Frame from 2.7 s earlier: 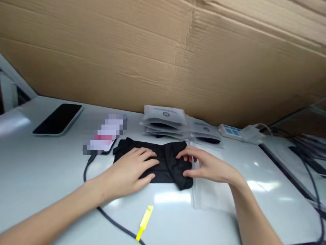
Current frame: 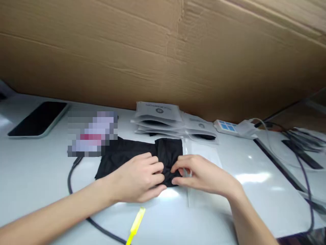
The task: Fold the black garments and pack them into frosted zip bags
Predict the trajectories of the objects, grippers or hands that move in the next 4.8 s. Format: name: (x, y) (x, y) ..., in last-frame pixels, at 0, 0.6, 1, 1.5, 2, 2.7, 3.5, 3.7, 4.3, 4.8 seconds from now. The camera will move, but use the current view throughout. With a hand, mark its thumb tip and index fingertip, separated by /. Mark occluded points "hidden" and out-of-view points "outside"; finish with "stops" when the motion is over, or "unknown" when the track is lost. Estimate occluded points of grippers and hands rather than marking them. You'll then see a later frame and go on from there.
black garment: (149, 151) (156, 161) (153, 163) (150, 161) (150, 165) (152, 165) (168, 158) (146, 160) (146, 159) (142, 161)
left hand: (164, 184)/(157, 183) (157, 165)/(159, 157) (146, 167)/(146, 167) (146, 167)/(145, 166) (145, 167)/(154, 162) (144, 167)/(156, 158) (133, 148)/(129, 155) (132, 143)/(129, 152) (140, 150)/(134, 156) (140, 147)/(129, 159)
right hand: (175, 181)/(173, 177) (173, 156)/(181, 150) (175, 177)/(176, 166) (163, 175)/(156, 177) (171, 158)/(167, 157) (176, 145)/(179, 147) (186, 143)/(194, 136) (164, 161)/(165, 144) (159, 176)/(151, 170) (146, 185)/(138, 180)

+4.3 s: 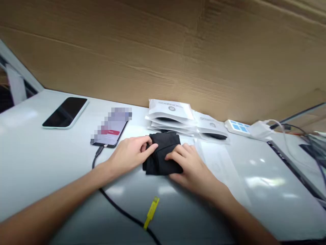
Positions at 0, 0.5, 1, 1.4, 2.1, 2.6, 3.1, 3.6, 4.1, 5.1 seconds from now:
black garment: (161, 154) (158, 156) (160, 157) (160, 162) (155, 160) (161, 186) (160, 194) (152, 194) (154, 186) (148, 198)
frosted zip bag: (220, 167) (220, 167) (220, 167) (220, 167) (220, 167) (204, 194) (197, 145) (192, 187) (187, 147) (188, 156)
left hand: (156, 145)/(149, 151) (156, 143)/(145, 153) (156, 149)/(144, 143) (158, 149)/(153, 144) (156, 141)/(160, 141) (164, 165)/(173, 159) (169, 170)/(175, 154) (162, 168)/(171, 154) (167, 158)/(163, 160) (173, 171)/(173, 161)
right hand: (174, 171)/(167, 165) (162, 178)/(156, 173) (175, 153)/(176, 152) (169, 156)/(168, 149) (200, 152)/(205, 151) (183, 156)/(188, 156) (182, 162)/(188, 166) (183, 164)/(182, 163) (177, 161)/(179, 164) (164, 196)/(169, 193)

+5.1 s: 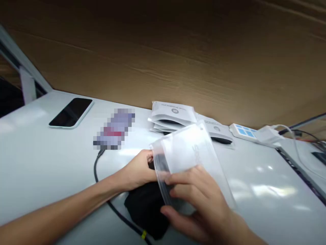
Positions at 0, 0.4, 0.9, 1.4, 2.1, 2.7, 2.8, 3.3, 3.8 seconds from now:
black garment: (149, 203) (146, 176) (147, 169) (148, 171) (147, 155) (150, 152) (148, 150) (144, 150) hidden
frosted zip bag: (192, 161) (177, 136) (170, 129) (167, 133) (161, 132) (161, 131) (159, 133) (160, 137) (167, 142)
left hand: (175, 175)/(176, 165) (154, 136)/(163, 144) (150, 134)/(159, 138) (159, 149)/(160, 136) (152, 134)/(156, 134) (155, 140)/(156, 137) (155, 139)/(156, 136) (153, 141)/(155, 141) unknown
right hand: (166, 202)/(171, 199) (174, 200)/(170, 196) (176, 161)/(176, 176) (178, 161)/(179, 176) (174, 158)/(176, 172) (175, 157)/(178, 172) (173, 158)/(176, 173) (164, 168)/(167, 183) (167, 171)/(172, 186)

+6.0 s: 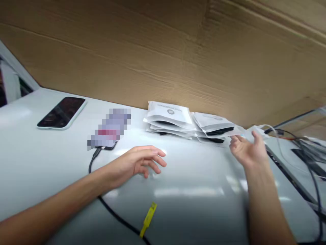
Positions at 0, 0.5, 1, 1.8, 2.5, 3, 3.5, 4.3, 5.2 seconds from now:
frosted zip bag: (214, 124) (210, 124) (205, 125) (208, 124) stops
black garment: (166, 123) (166, 123) (166, 123) (166, 123) (164, 127) (160, 139) (158, 151) (146, 161) (161, 167)
frosted zip bag: (169, 114) (169, 114) (169, 114) (172, 114) (180, 121) (176, 137) (179, 152) (165, 173) (244, 213)
left hand: (160, 150)/(164, 157) (160, 153)/(166, 159) (161, 154)/(166, 159) (158, 146)/(163, 145) (158, 143)/(163, 141) (162, 148)/(165, 146) (159, 151)/(153, 150) (154, 160)/(149, 147) (158, 161)/(151, 151)

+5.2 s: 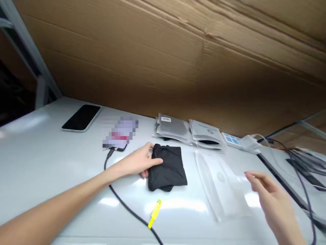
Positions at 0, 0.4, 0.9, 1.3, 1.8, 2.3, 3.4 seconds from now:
black garment: (168, 167) (166, 172) (187, 171) (166, 171) (163, 170) stops
left hand: (165, 161)/(158, 153) (169, 155)/(161, 161) (172, 176)/(173, 168) (151, 175)/(153, 168) (135, 173)/(138, 163) (137, 171)/(138, 164) (138, 172)/(139, 164)
right hand: (243, 174)/(242, 177) (159, 207)/(161, 172) (221, 179)/(224, 176) (186, 179)/(184, 166) (227, 184)/(226, 174) (232, 192)/(231, 181) (242, 185)/(243, 174)

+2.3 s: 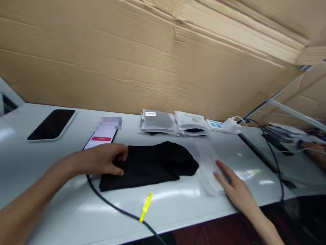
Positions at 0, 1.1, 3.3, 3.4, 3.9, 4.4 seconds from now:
black garment: (150, 165) (149, 165) (151, 176) (150, 177) (151, 181) (152, 175)
right hand: (215, 172)/(214, 163) (221, 164)/(221, 155) (205, 161)/(202, 156) (208, 164)/(205, 159) (201, 151)/(199, 156) (205, 162)/(203, 163)

